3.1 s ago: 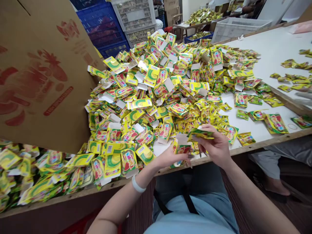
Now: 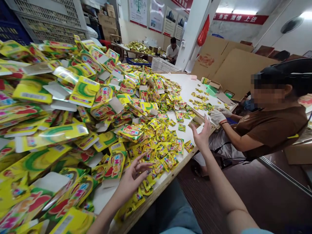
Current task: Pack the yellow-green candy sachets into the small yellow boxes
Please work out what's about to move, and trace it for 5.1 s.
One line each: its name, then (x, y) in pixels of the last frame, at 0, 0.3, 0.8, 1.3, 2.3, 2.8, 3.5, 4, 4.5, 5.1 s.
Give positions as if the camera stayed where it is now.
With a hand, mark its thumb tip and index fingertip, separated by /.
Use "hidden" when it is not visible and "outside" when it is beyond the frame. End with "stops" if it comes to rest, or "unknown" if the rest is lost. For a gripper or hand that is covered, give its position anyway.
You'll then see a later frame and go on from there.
small yellow candy box: (180, 137) (199, 125) stops
bunch of yellow-green candy sachets: hidden hidden hidden (178, 148) (159, 154) (158, 157) (158, 157) (157, 157) (120, 152) (111, 144)
left hand: (150, 170)/(147, 155) (132, 162)/(130, 152) (99, 188)/(102, 171) (120, 162)/(116, 154) (93, 183)/(98, 174) (92, 184)/(103, 160) (100, 181)/(104, 165) (101, 170)/(107, 165) (99, 165)/(101, 163) (80, 167)/(94, 159)
right hand: (189, 126)/(196, 119) (172, 144)/(178, 140) (185, 151)/(189, 151) (173, 150)/(175, 150) (154, 153)/(158, 153) (153, 154)/(157, 155) (153, 156)/(156, 156) (153, 156)/(156, 156) (114, 156)/(120, 157) (107, 146)/(112, 149)

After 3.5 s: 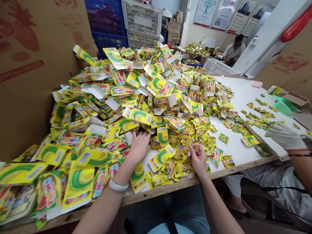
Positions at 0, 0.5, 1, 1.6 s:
bunch of yellow-green candy sachets: (194, 150) (193, 150) (169, 131) (165, 122)
left hand: (147, 145)/(151, 137) (151, 138)/(154, 137) (153, 134)/(153, 134) (143, 130)/(149, 129)
right hand: (190, 147)/(192, 149) (190, 147)/(192, 149) (166, 131)/(167, 135) (162, 122)/(163, 126)

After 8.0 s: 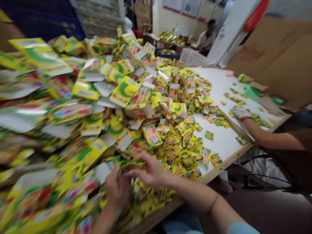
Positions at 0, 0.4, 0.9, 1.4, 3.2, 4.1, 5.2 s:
bunch of yellow-green candy sachets: hidden (184, 162) (198, 171) (186, 176) hidden hidden hidden
small yellow candy box: hidden hidden hidden (120, 184) hidden (223, 131) (223, 131)
small yellow candy box: hidden (151, 186) (151, 186) (151, 186) (151, 186) hidden (162, 181)
bunch of yellow-green candy sachets: hidden hidden hidden hidden hidden (141, 185) (178, 180)
left hand: (126, 171)/(129, 176) (143, 166)/(141, 164) outside/(130, 204) (126, 211)/(134, 189) (126, 194)/(122, 184) (133, 194)/(136, 202) (161, 188)/(158, 170)
right hand: (124, 178)/(129, 164) (180, 170)/(180, 162) (194, 174)/(193, 168) (183, 182)/(179, 176) (184, 169)/(183, 160) (150, 193)/(147, 198) (175, 189)/(172, 180)

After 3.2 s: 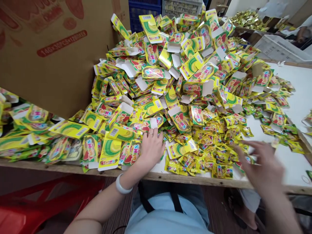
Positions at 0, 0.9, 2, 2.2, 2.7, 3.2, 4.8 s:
small yellow candy box: (181, 149) hidden (193, 149) (200, 142) (176, 150) (186, 166) (195, 157)
bunch of yellow-green candy sachets: hidden (181, 138) (209, 155) (207, 152) (211, 165) (196, 153) hidden
left hand: (163, 142)/(162, 135) (174, 139)/(173, 147) (189, 154)/(192, 140) (190, 154)/(192, 135) (188, 150)/(187, 148) (203, 185)/(193, 173) (207, 170)/(198, 159)
right hand: (221, 149)/(223, 141) (186, 146)/(182, 149) (205, 159)/(202, 153) (202, 155)/(201, 149) (209, 170)/(205, 162) (202, 157)/(195, 155) (201, 151)/(200, 151)

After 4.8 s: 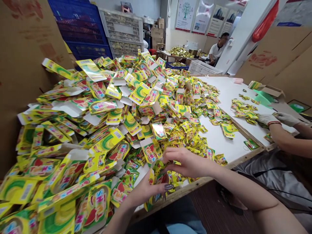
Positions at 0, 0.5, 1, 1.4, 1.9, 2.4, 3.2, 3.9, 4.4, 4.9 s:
small yellow candy box: (157, 179) (161, 176) (159, 175) (160, 173) (163, 180) (194, 161) (240, 133) stops
bunch of yellow-green candy sachets: hidden hidden hidden hidden hidden hidden hidden (169, 158) (162, 175) (165, 188)
right hand: (166, 168)/(164, 169) (168, 173)/(166, 173) (174, 184)/(167, 181) (172, 178)/(168, 177) (171, 185)/(171, 189) (217, 138)/(216, 134) (150, 175)/(146, 162) (169, 162)/(170, 154) (164, 178)/(162, 178) (168, 191)/(162, 190)

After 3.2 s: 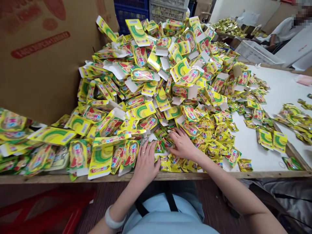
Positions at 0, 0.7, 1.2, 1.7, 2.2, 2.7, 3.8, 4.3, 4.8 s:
bunch of yellow-green candy sachets: hidden (191, 140) (182, 152) (181, 163) (194, 155) (186, 156) hidden hidden hidden
small yellow candy box: hidden hidden hidden hidden hidden (175, 141) (189, 167) (254, 131) (254, 131)
left hand: (158, 156)/(157, 142) (177, 161)/(173, 153) (181, 147)/(184, 150) (176, 171)/(177, 156) (157, 147)/(169, 145) (179, 152)/(180, 137) (195, 182)/(197, 156) (154, 153)/(165, 145) (164, 136)/(168, 132)
right hand: (167, 148)/(166, 137) (190, 144)/(192, 136) (184, 155)/(181, 155) (184, 167)/(177, 164) (190, 160)/(184, 153) (185, 163)/(181, 157) (199, 171)/(192, 177) unknown

